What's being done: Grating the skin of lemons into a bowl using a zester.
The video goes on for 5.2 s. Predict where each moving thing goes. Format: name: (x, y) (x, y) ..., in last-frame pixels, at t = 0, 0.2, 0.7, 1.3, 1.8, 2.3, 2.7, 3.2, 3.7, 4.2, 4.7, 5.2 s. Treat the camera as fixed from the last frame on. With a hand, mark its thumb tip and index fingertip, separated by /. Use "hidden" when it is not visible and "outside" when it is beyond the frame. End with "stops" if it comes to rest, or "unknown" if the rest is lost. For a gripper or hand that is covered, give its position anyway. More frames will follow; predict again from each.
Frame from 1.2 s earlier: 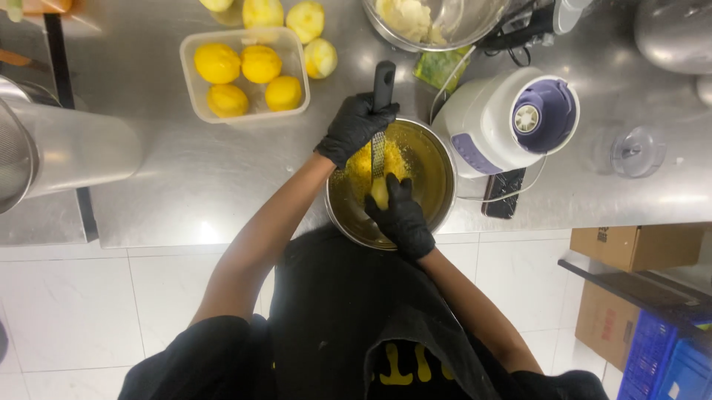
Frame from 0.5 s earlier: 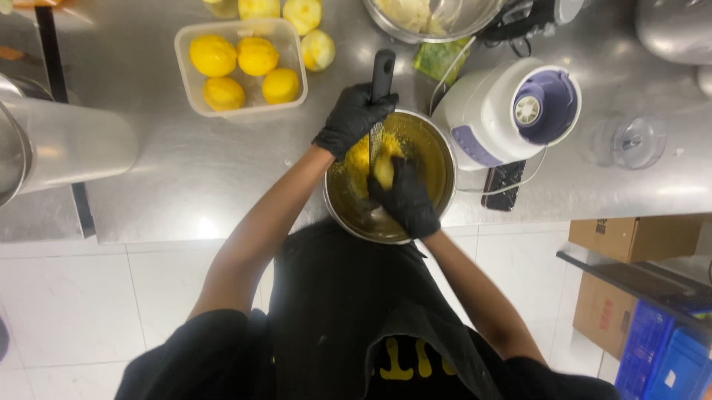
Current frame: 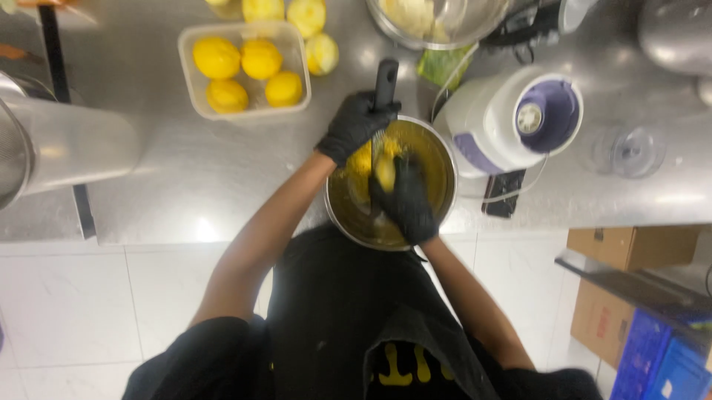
partly zested lemon: (385, 173) (385, 149) (381, 184) (379, 185) (384, 156) (412, 198) (415, 199) (408, 185) (419, 174) (392, 156) (386, 150) (382, 178)
right hand: (365, 182)/(388, 158) (366, 163)/(393, 131) (362, 195)/(388, 167) (366, 193)/(386, 170) (367, 163)/(396, 136) (418, 187)/(403, 170) (439, 182)/(405, 171) (451, 153)/(406, 152) (435, 157)/(409, 158) (373, 161)/(404, 131) (362, 155)/(392, 121) (364, 185)/(387, 155)

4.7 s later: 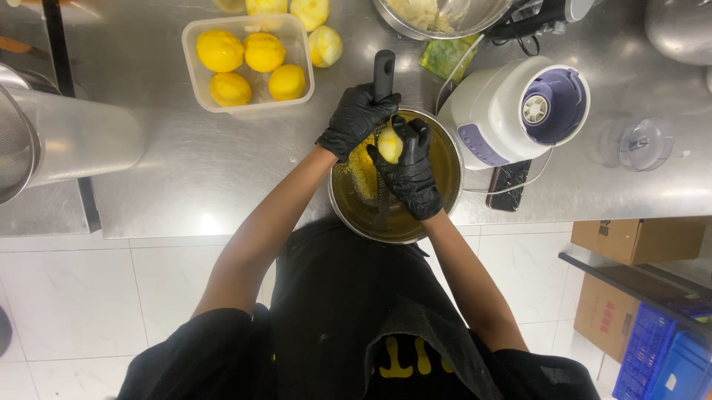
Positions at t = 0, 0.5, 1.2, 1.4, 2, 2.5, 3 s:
partly zested lemon: (390, 146) (387, 174) (383, 176) (383, 160) (400, 184) (443, 187) (401, 149)
right hand: (367, 150)/(397, 116) (369, 181)/(391, 150) (364, 182)/(388, 153) (363, 167)/(391, 139) (389, 198)/(407, 153) (456, 162)/(429, 158) (378, 154)/(409, 121)

